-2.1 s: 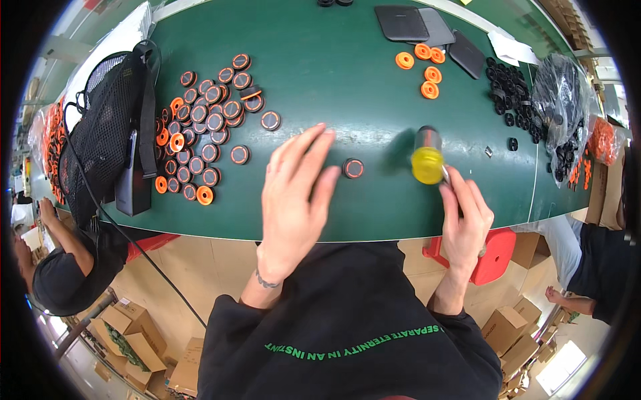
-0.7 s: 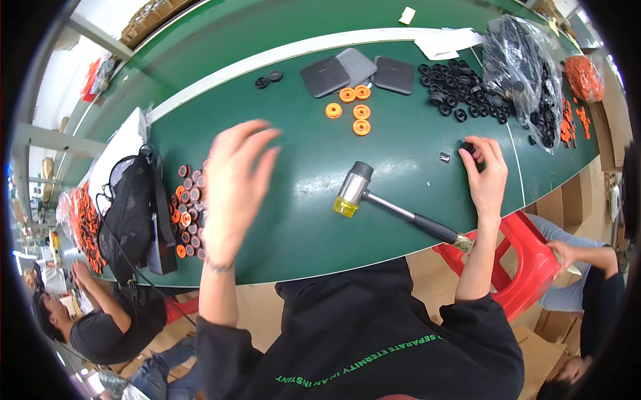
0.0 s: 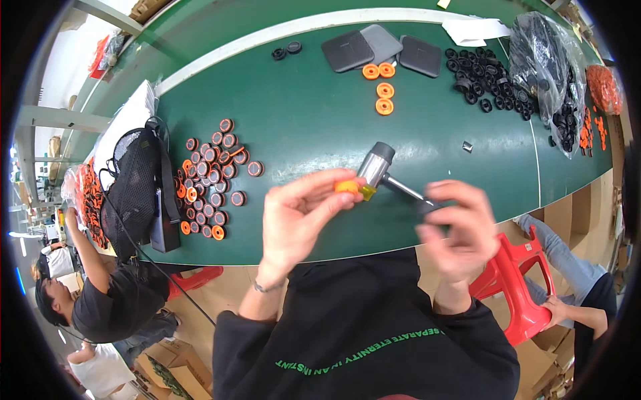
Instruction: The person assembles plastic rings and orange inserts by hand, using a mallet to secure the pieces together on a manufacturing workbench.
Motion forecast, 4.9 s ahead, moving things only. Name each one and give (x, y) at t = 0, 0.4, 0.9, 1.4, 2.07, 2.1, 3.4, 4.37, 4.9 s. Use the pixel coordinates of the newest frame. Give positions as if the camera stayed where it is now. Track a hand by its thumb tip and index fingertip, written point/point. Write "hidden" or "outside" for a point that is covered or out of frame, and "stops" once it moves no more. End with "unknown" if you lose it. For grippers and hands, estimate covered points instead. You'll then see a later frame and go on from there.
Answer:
orange insert: (347, 187) (335, 206) (325, 211) (326, 215) (356, 196) (358, 200) (311, 201) (268, 193) hidden
black plastic ring: (429, 208) (334, 211) (328, 215) (329, 218) (351, 204) (353, 208) (311, 201) (268, 193) hidden
left hand: (347, 195)/(350, 168) (323, 215)/(338, 188) (312, 220)/(328, 192) (313, 219)/(326, 196) (356, 209)/(360, 181) (356, 211)/(360, 182) (278, 198)/(281, 173) (277, 199)/(267, 179) (265, 139)/(267, 123)
right hand: (419, 221)/(432, 209) (344, 219)/(342, 197) (339, 226)/(330, 201) (341, 227)/(326, 204) (367, 212)/(359, 186) (366, 210)/(362, 181) (406, 207)/(404, 187) (445, 174)/(445, 153) (477, 142)/(485, 128)

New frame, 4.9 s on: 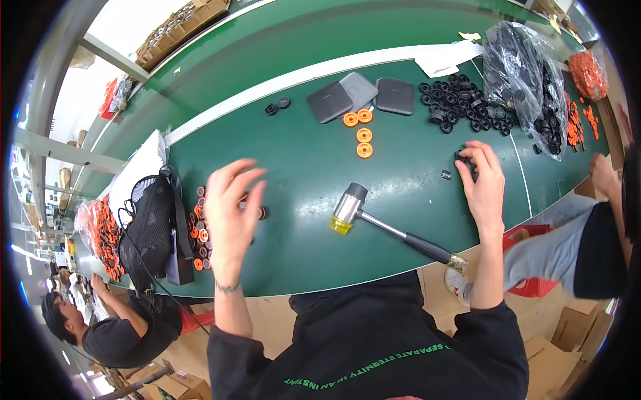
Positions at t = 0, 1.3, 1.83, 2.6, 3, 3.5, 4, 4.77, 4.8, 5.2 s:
yellow-faced mallet: (381, 225) (381, 225) (381, 225) (381, 225) (381, 225) (381, 225) (379, 217) (362, 230) (368, 226) (370, 220)
orange insert: (351, 119) (325, 232) (298, 244) (291, 250) (297, 249) (310, 254) (306, 237) (300, 232) (300, 232) hidden
black plastic ring: (462, 157) (450, 190) (294, 248) (292, 254) (301, 252) (309, 258) (305, 237) (300, 232) (300, 232) hidden
left hand: (260, 185)/(260, 172) (318, 242)/(327, 216) (295, 254)/(302, 226) (287, 263)/(303, 237) (294, 259)/(306, 233) (319, 269)/(315, 246) (310, 242)/(307, 225) (289, 241)/(274, 216) (296, 241)/(280, 216) (241, 220)/(233, 204)
right hand: (458, 165)/(464, 149) (447, 197)/(442, 173) (318, 257)/(297, 236) (304, 270)/(297, 240) (312, 262)/(300, 239) (318, 266)/(312, 243) (378, 232)/(380, 208) (360, 243)/(343, 218) (366, 238)/(350, 215) (449, 178)/(446, 156)

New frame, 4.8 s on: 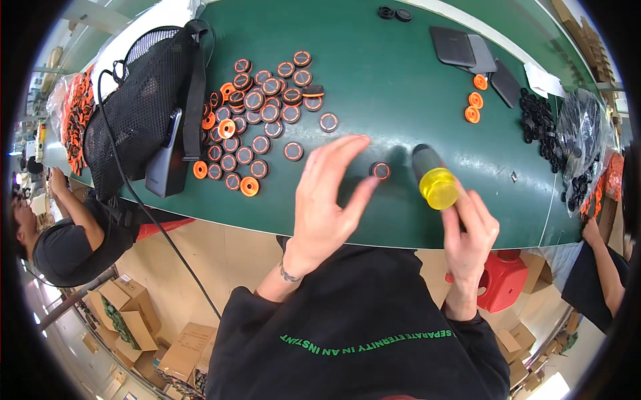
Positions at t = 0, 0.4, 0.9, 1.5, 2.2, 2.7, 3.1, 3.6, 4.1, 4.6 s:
orange insert: (472, 115) (472, 115) (472, 115) (441, 139) (421, 205) (416, 204) (411, 208) (411, 213) (409, 214) (415, 212)
black plastic ring: hidden hidden (514, 175) (516, 178) (425, 207) (418, 207) (411, 214) stops
left hand: (362, 177)/(363, 140) (296, 125)/(299, 100) (447, 122)/(459, 107) (428, 143)/(437, 129) (405, 209)/(415, 196) (397, 208)/(415, 181) (391, 206)/(414, 185) (393, 214)/(415, 192) (389, 218)/(411, 196) (405, 227)/(419, 194)
right hand: (436, 204)/(441, 174) (512, 181)/(520, 163) (513, 164)/(520, 152) (515, 187)/(528, 178) (422, 222)/(446, 206) (417, 222)/(437, 197) (414, 230)/(435, 205) (416, 232)/(438, 209) (412, 233)/(439, 213) (408, 237)/(430, 203)

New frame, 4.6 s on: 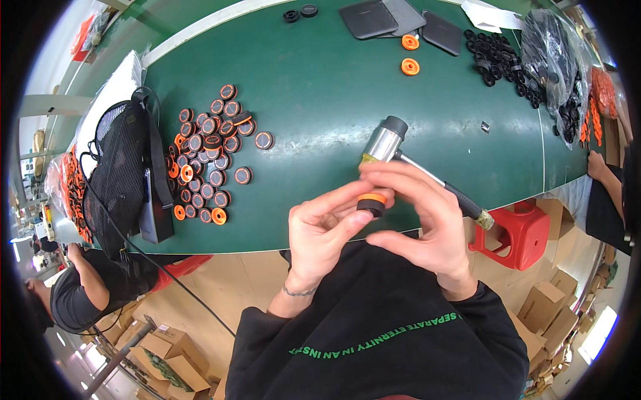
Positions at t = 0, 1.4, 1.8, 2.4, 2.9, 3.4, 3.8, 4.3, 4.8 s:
yellow-faced mallet: (415, 165) (385, 174) (400, 171) (445, 156) stops
orange insert: (372, 199) (335, 170) (335, 170) hidden hidden hidden hidden hidden hidden
black plastic ring: (371, 207) (335, 170) (335, 170) hidden hidden hidden hidden hidden hidden
left hand: (365, 217)/(368, 180) (266, 178)/(262, 142) (292, 179)/(276, 143) (232, 154)/(211, 133) (342, 191)/(353, 183) unknown
right hand: (368, 226)/(373, 188) (392, 193)/(369, 159) (406, 185)/(389, 156) (487, 150)/(488, 133) (494, 124)/(501, 103) (474, 139)/(481, 114) (481, 132)/(486, 109) (473, 127)/(479, 105) (471, 123)/(475, 101)

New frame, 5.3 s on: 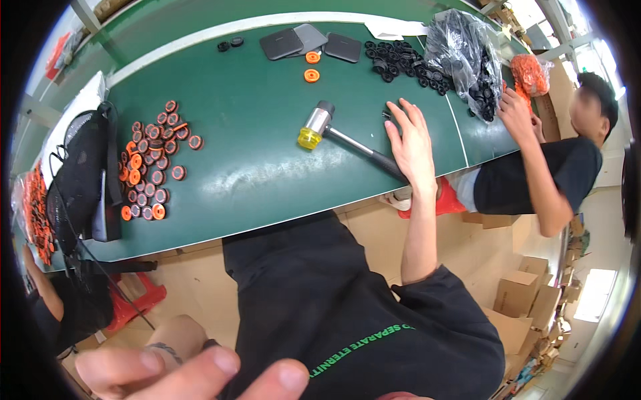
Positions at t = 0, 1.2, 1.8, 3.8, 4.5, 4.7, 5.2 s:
orange insert: (311, 75) (311, 75) (311, 75) (311, 75) (295, 96) (252, 149) (254, 174)
black plastic ring: hidden hidden hidden (396, 77) (346, 97) (348, 95) (260, 168)
left hand: outside/(255, 372) (250, 182)/(245, 174) (208, 263)/(212, 190) (309, 91)/(317, 71) (297, 112)/(299, 91) (250, 164)/(254, 137) (252, 190)/(255, 159)
right hand: (387, 125)/(389, 106) (407, 138)/(406, 116) (392, 133)/(391, 112) (390, 103)/(391, 88) (346, 106)/(338, 89) (343, 108)/(335, 93) (268, 187)/(259, 157)

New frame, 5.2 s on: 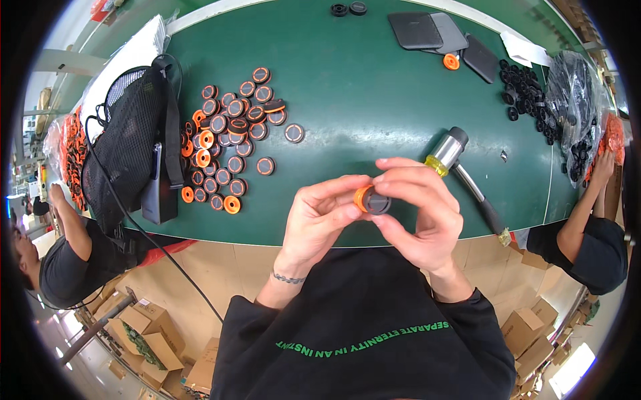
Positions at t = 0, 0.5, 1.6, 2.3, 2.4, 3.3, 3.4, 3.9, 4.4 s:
yellow-faced mallet: (467, 178) (467, 178) (467, 178) (456, 177) (445, 185) (443, 158) (440, 157) (434, 159) (434, 159)
orange insert: (363, 198) (368, 200) (386, 211) (362, 161) (362, 161) (362, 161) hidden hidden hidden
black plastic ring: (377, 201) (378, 205) (382, 215) (362, 161) (362, 161) (362, 161) hidden hidden hidden
black plastic ring: hidden hidden hidden hidden hidden hidden hidden (504, 133) (506, 166)
left hand: (353, 213)/(363, 174) (356, 213)/(372, 179) (373, 223)/(387, 204) (314, 166)/(318, 129) (299, 169)/(301, 129) (358, 179)/(361, 140) (354, 171)/(365, 139) (255, 103)/(256, 83) (429, 76)/(444, 68)
right hand: (373, 215)/(377, 188) (370, 215)/(378, 190) (373, 222)/(379, 188) (445, 192)/(452, 169) (428, 197)/(433, 168) (449, 174)/(450, 151) (460, 175)/(460, 157) (501, 141)/(511, 132) (500, 175)/(509, 151)

